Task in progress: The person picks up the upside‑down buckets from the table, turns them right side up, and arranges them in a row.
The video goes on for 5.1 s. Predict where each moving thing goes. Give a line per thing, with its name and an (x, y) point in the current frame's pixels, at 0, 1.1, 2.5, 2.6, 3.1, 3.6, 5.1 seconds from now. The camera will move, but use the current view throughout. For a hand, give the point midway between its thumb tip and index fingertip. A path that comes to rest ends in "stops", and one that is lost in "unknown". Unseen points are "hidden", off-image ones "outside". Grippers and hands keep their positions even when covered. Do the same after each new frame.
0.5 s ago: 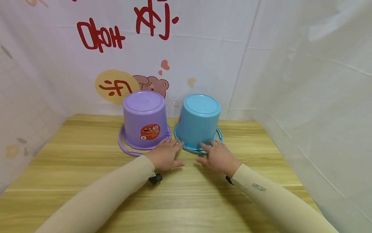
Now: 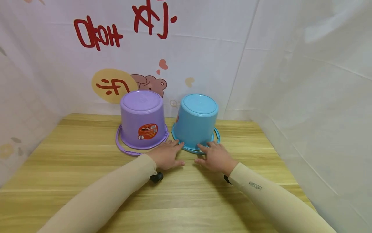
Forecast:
left hand: (185, 154) (186, 155) (186, 154) (186, 154) (188, 154) (188, 156) (189, 141)
right hand: (197, 154) (197, 158) (198, 157) (198, 157) (199, 156) (199, 157) (202, 146)

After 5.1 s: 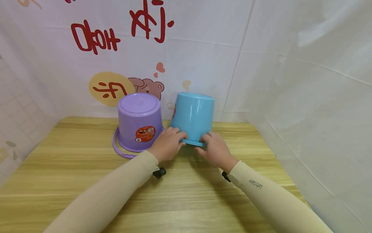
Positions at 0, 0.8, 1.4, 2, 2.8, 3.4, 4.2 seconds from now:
light blue plastic bucket: (193, 119) (191, 114) (191, 116) (191, 122) (192, 130) stops
left hand: (186, 143) (187, 131) (188, 122) (187, 116) (187, 115) (186, 114) (179, 116)
right hand: (200, 148) (199, 133) (198, 123) (197, 119) (199, 115) (200, 115) (203, 111)

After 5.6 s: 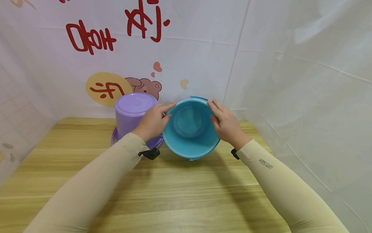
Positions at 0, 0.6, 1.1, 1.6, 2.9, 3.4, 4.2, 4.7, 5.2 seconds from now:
light blue plastic bucket: (191, 127) (188, 124) (190, 121) (190, 120) (190, 116) stops
left hand: (174, 108) (170, 107) (170, 113) (168, 112) (168, 109) (171, 113) (178, 118) (180, 117) (180, 112)
right hand: (210, 108) (210, 113) (213, 110) (213, 109) (210, 114) (210, 117) (208, 117) (207, 115) (209, 114)

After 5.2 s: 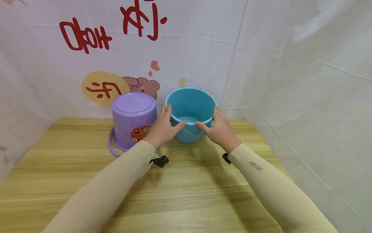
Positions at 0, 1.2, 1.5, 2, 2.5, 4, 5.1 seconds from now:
right hand: (207, 113) (207, 110) (207, 110) (207, 109) (207, 110) (158, 148) (148, 157)

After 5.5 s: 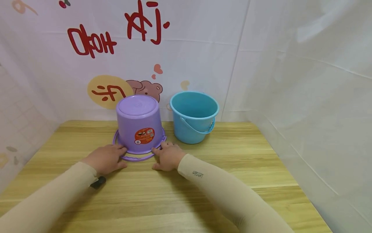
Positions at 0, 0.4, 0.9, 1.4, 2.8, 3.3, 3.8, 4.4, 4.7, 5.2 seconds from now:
purple plastic bucket with red sticker: (139, 125) (139, 125) (139, 125) (139, 126) (137, 120) (136, 118) (136, 115) (136, 114) (137, 115) (138, 120)
left hand: (127, 159) (126, 160) (127, 158) (127, 160) (123, 148) (121, 144) (120, 140) (119, 132) (119, 129) (120, 122)

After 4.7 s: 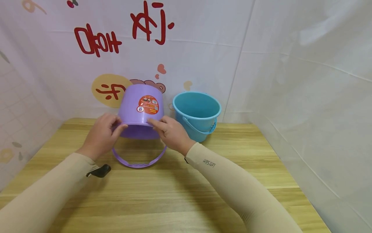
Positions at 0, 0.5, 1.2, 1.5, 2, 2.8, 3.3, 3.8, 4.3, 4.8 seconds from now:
purple plastic bucket with red sticker: (141, 114) (142, 119) (139, 129) (138, 130) (138, 129) (137, 126) (135, 125) (135, 123) (137, 121) (137, 120)
left hand: (123, 127) (124, 121) (121, 118) (117, 116) (112, 115) (110, 109) (109, 106) (109, 109) (110, 114) (110, 115)
right hand: (150, 126) (151, 123) (152, 121) (154, 116) (159, 110) (161, 112) (162, 114) (162, 111) stops

